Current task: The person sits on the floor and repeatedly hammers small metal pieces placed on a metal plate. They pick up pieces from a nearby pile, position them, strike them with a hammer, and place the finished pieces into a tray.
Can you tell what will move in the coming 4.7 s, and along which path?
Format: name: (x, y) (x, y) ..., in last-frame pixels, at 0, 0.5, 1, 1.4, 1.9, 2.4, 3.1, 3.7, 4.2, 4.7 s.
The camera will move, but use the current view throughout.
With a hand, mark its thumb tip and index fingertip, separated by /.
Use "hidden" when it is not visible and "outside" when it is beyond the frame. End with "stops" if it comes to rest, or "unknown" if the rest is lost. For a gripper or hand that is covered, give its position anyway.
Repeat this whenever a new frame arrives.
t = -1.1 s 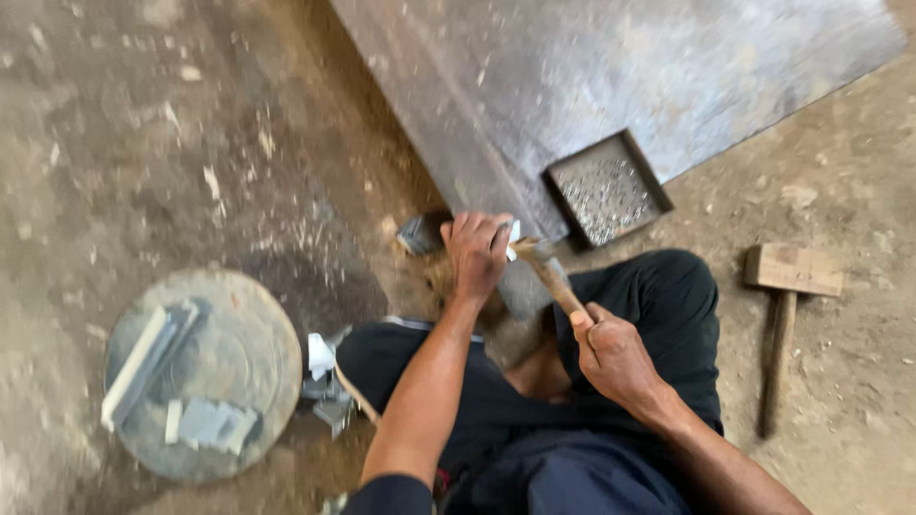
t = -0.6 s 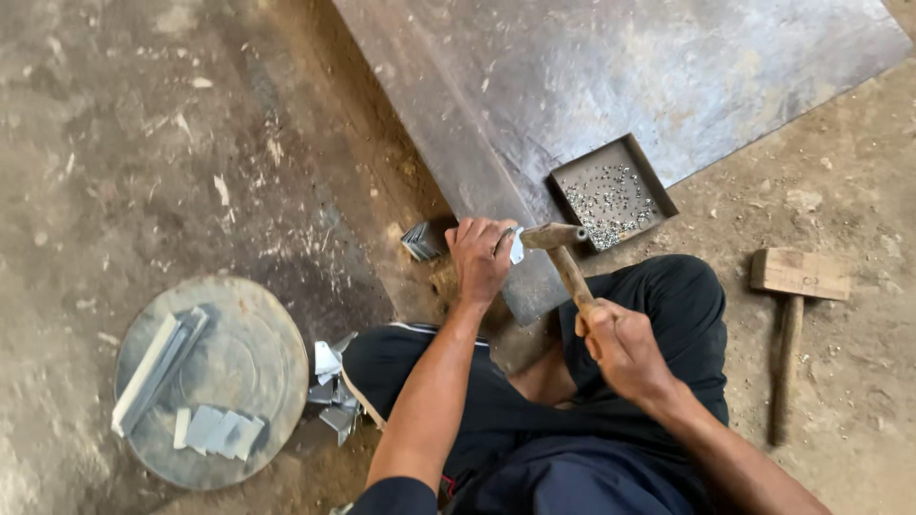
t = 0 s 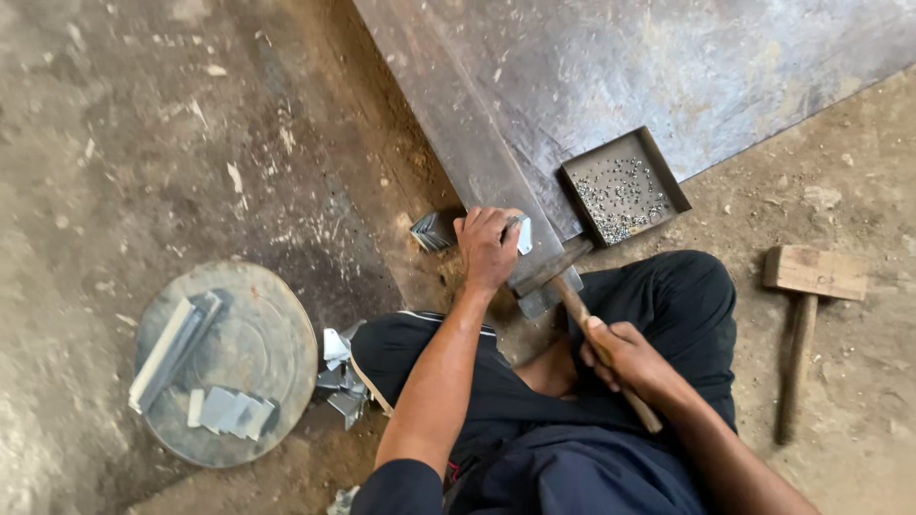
small folded sheet-metal piece: (522, 235) (333, 278) hidden hidden hidden hidden hidden hidden hidden hidden
small folded sheet-metal piece: hidden hidden hidden hidden (387, 247) (484, 222) (509, 237) stops
left hand: (520, 226)/(521, 216) (324, 276)/(318, 257) (399, 261)/(376, 214) (425, 251)/(425, 193) (382, 243)/(392, 230) (477, 214)/(476, 203) (512, 211)/(491, 192) outside unknown
right hand: (593, 327)/(593, 366) (614, 223)/(610, 211) (601, 225)/(602, 224) (620, 213)/(621, 214) (618, 208)/(615, 205) (620, 209)/(614, 202) (624, 208)/(623, 200) (626, 215)/(624, 207) (627, 217)/(624, 210) (634, 223)/(632, 217)

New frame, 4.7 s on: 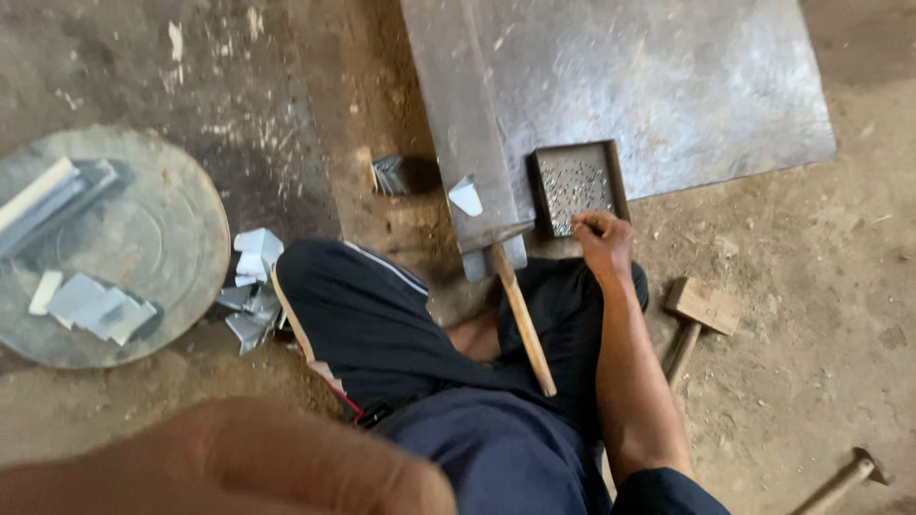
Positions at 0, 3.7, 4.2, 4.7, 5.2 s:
metal hammer with wooden handle: (517, 303) (517, 303) (517, 303) (513, 292) (529, 254)
left hand: outside (395, 459)/(402, 397) (458, 181)/(456, 167) (463, 186)/(463, 174) (465, 193)/(468, 179)
right hand: (577, 223)/(576, 218) (561, 223)/(557, 213) (489, 219)/(490, 215) (496, 281)/(514, 269) (525, 289)/(528, 317)

